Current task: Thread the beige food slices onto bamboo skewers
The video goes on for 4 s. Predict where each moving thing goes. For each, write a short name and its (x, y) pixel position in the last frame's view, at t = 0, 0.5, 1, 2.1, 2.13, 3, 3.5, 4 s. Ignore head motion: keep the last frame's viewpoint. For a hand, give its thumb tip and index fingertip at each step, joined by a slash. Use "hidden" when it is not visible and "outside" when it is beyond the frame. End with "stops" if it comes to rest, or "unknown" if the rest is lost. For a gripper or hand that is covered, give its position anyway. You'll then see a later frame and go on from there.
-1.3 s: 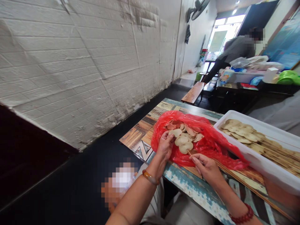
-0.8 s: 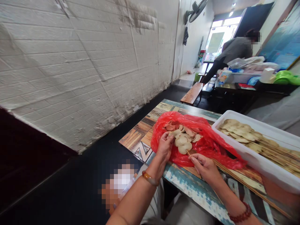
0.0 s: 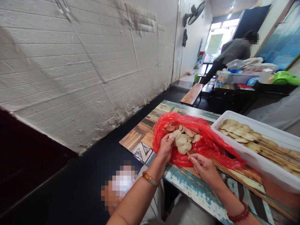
left hand: (176, 137)/(175, 134) (177, 138)/(176, 136) (174, 136)/(175, 137) (173, 136)/(174, 137) (173, 136)/(174, 137) (174, 137)/(175, 138) (175, 137)/(175, 139) (169, 133)/(177, 133)

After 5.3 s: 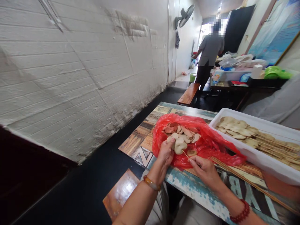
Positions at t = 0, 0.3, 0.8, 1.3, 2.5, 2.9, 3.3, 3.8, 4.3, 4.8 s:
bamboo skewer with beige slices: (181, 148) (183, 145) (186, 145) (188, 146) (193, 148) (206, 140) (212, 137) (212, 137) (204, 141) (191, 153)
beige food slice: hidden hidden hidden hidden hidden hidden hidden (187, 132) (181, 133) (173, 135)
left hand: (176, 138)/(177, 137) (171, 137)/(177, 135) (178, 135)/(180, 131) (183, 137)/(184, 134) (189, 144)/(190, 140) (179, 142)/(180, 140) (180, 136)/(180, 136) (187, 132)/(185, 134) (179, 134)/(176, 133) (174, 138)/(172, 136)
right hand: (190, 160)/(190, 165) (191, 158)/(189, 162) (193, 159)/(191, 160) (194, 160)/(192, 162) (197, 156)/(194, 160) (209, 150)/(205, 152) (215, 147)/(210, 146) (216, 146)/(210, 148) (209, 150)/(204, 153) (196, 160)/(195, 165)

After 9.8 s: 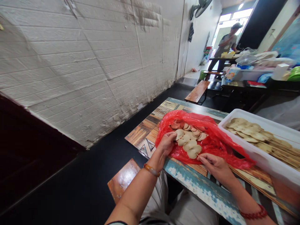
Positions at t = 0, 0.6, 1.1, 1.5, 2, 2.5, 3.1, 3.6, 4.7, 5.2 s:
bamboo skewer with beige slices: (193, 150) (193, 150) (192, 150) (192, 150) (193, 148) (191, 149) (188, 148) (188, 148) (190, 143) (189, 144)
left hand: (178, 134)/(178, 136) (179, 134)/(180, 134) (179, 134)/(180, 133) (180, 135)/(181, 134) (174, 129)/(180, 131) (181, 135)/(183, 132) (179, 133)/(182, 133) (181, 134)/(182, 135) (179, 133)/(182, 131) (176, 131)/(179, 130)

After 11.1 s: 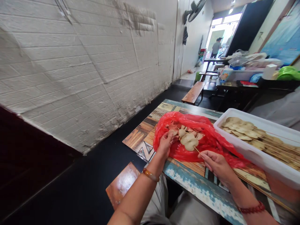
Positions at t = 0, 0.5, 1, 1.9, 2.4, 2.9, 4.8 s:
beige food slice: (173, 133) (181, 133) (180, 133) (180, 133) (175, 131) stops
left hand: (175, 133)/(175, 132) (178, 136)/(177, 132) (181, 137)/(182, 137) (179, 136)/(179, 137) (175, 133)/(175, 134) stops
right hand: (201, 154)/(198, 158) (200, 154)/(197, 159) (197, 156)/(195, 159) (196, 158)/(192, 155) (197, 159)/(192, 156) stops

